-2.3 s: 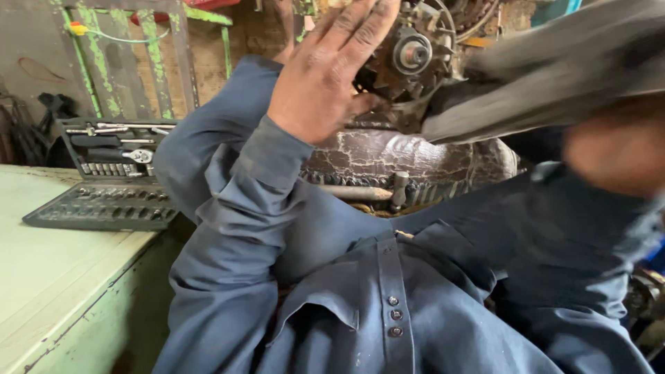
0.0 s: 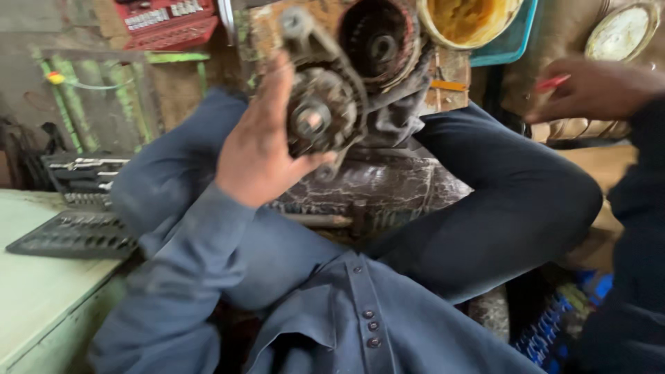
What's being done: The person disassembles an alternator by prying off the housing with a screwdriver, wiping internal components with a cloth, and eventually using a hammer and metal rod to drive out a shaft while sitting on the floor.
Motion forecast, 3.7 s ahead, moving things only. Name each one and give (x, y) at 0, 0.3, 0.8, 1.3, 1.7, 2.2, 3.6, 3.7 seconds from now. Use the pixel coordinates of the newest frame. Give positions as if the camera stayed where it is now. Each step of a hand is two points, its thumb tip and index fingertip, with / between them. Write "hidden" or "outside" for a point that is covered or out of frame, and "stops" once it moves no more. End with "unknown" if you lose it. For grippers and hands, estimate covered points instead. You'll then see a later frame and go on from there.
alternator rotor in its front housing: (315, 106) (324, 94) (336, 152) (319, 166) (322, 166) (323, 165) (317, 234) (325, 226)
red-handled screwdriver: (551, 83) (508, 170) (432, 279) (502, 334) (457, 302) (387, 283) hidden hidden
left hand: (330, 160)/(280, 71) (327, 145)/(290, 48) (323, 192)/(287, 108) (341, 206)/(279, 118) (312, 170)/(298, 117) (317, 164)/(299, 115) (337, 211)/(329, 204) (340, 197)/(330, 192)
right hand: (523, 109)/(514, 91) (544, 192)/(525, 143) (459, 324)/(448, 260) outside/(469, 309) (518, 352)/(432, 284) (417, 360)/(381, 265) (229, 313)/(306, 279) (246, 337)/(323, 299)

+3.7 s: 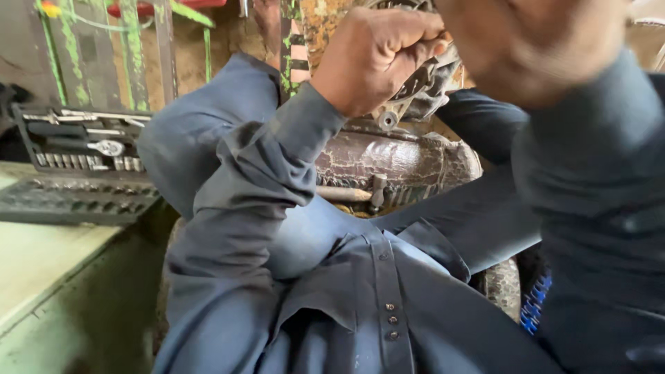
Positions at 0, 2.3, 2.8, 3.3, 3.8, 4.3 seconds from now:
alternator rotor in its front housing: (416, 83) (411, 71) (410, 50) (406, 53) (409, 52) (407, 65)
red-handled screwdriver: hidden (449, 17) (504, 13) (493, 32) (493, 34) (468, 4)
left hand: (441, 42)/(433, 39) (440, 40)/(429, 34) (406, 85)/(413, 19) (400, 82)/(408, 26) (413, 86)/(412, 16) (409, 62)/(425, 35)

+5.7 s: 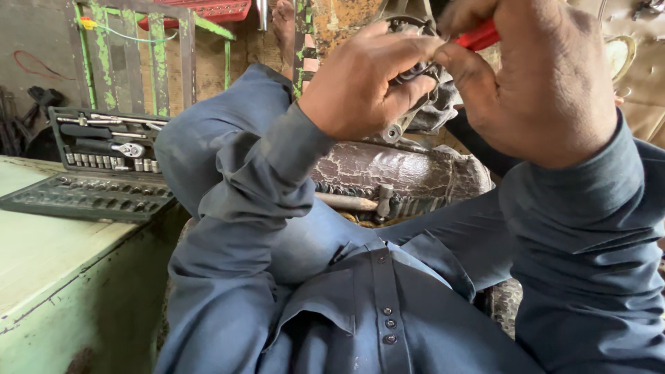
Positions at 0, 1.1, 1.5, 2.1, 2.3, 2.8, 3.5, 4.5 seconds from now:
alternator rotor in its front housing: (412, 75) (393, 44) (393, 44) (393, 44) (406, 69) (408, 67) stops
red-handled screwdriver: (470, 39) (461, 39) (466, 53) (477, 48) (518, 61) (479, 65) (440, 65) hidden
left hand: (424, 85)/(435, 51) (434, 71)/(449, 19) (448, 80)/(461, 45) (443, 82)/(455, 34) (404, 63)/(421, 22) (393, 84)/(413, 42) (404, 85)/(415, 45) (416, 87)/(426, 37)
right hand: (464, 58)/(478, 38) (443, 60)/(460, 27) (400, 22)/(418, 7) (479, 51)/(484, 31) (540, 45)/(536, 43) (515, 56)/(503, 55) (476, 62)/(458, 47) (463, 70)/(444, 44)

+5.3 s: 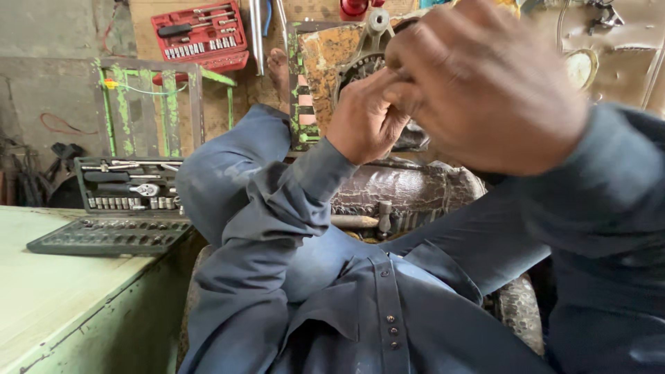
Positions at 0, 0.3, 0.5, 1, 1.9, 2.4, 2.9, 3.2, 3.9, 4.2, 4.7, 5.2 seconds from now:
alternator rotor in its front housing: (369, 64) (369, 64) (369, 64) (394, 87) (395, 76) (391, 78) (388, 81) (389, 79) (386, 72) stops
alternator stator housing with copper windings: (420, 44) (420, 44) (420, 44) (420, 44) (425, 43) (428, 48) (422, 53) (422, 51) (466, 85) (507, 139) (462, 144) (494, 123)
red-handled screwdriver: hidden (429, 73) (462, 68) (563, 53) hidden hidden hidden hidden hidden (461, 92) stops
left hand: (416, 97)/(417, 73) (419, 98)/(418, 67) (407, 98)/(411, 87) (385, 91)/(383, 48) (392, 103)/(386, 57) (352, 47)/(350, 26) (362, 51)/(348, 21) (364, 51)/(350, 22) (354, 38)/outside (367, 77)/(350, 27) (413, 179)/(424, 95) (473, 206)/(456, 99)

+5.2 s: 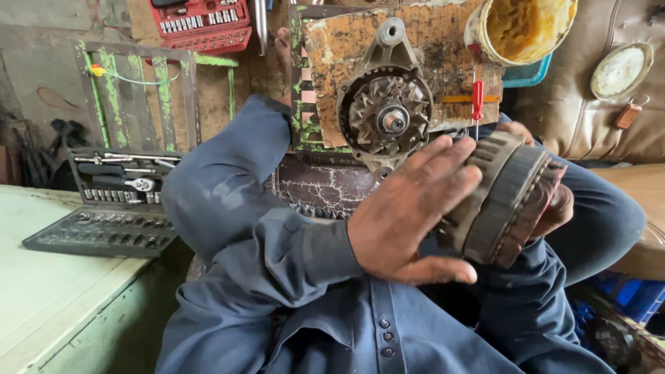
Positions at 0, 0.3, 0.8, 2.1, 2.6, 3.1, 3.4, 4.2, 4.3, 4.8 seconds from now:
alternator stator housing with copper windings: (501, 197) (482, 199) (484, 232) (325, 138) (314, 142) (323, 137) (330, 145) (342, 133) (342, 134) (348, 145)
grey cloth rag: (456, 160) (456, 160) (456, 160) (459, 242) (501, 262) (486, 246) (497, 234) (327, 220) (371, 155) (360, 190)
left hand: (467, 281)/(460, 168) (431, 282)/(421, 149) (423, 344)/(421, 182) (301, 175)/(245, 83) (295, 175)/(240, 80) (304, 174)/(252, 82) (313, 185)/(264, 86) (348, 172)/(290, 99) (346, 168)/(285, 93) (350, 178)/(292, 112)
right hand: (539, 199)/(510, 133) (536, 220)/(527, 143) (533, 265)/(543, 171) (539, 245)/(517, 227) (526, 228)/(524, 210) (509, 226)/(519, 206) (476, 235)/(492, 213) (360, 181)/(359, 153) (358, 179)/(360, 159) (345, 186)/(317, 143)

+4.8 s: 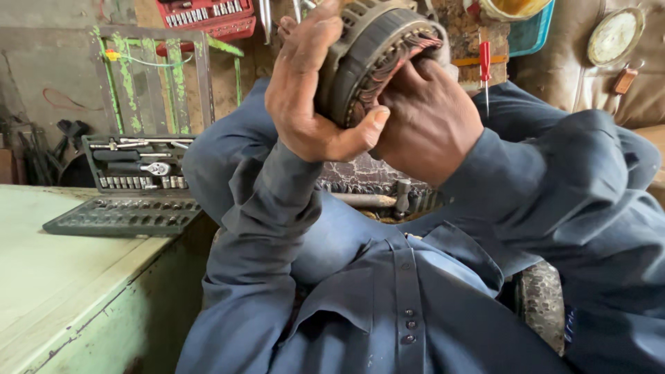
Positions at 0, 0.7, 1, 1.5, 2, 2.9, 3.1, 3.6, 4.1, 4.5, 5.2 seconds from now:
alternator stator housing with copper windings: (379, 62) (390, 71) (385, 75) (374, 106) (306, 177) (290, 165) (284, 165) (270, 172) (262, 149) (268, 154) (273, 153)
grey cloth rag: (386, 128) (375, 175) (367, 193) (356, 220) (345, 247) (330, 234) (340, 230) (401, 193) (302, 151) (320, 130) (343, 117)
left hand: (380, 106)/(327, 24) (393, 127)/(339, 42) (390, 126)/(347, 43) (279, 44)/(280, 17) (344, 199)/(284, 131) (307, 170)/(276, 127) (295, 169)/(276, 132) (241, 167)/(236, 119) (258, 158)/(244, 117) (272, 160)/(251, 116) (283, 162)/(254, 121)
right hand: (371, 124)/(344, 79) (396, 84)/(379, 54) (373, 131)/(339, 96) (359, 146)/(326, 113) (322, 188)/(299, 161) (312, 206)/(315, 196) (302, 198)/(297, 192) (429, 158)/(400, 152) (323, 206)/(300, 177) (311, 207)/(287, 199) (307, 187)/(299, 178)

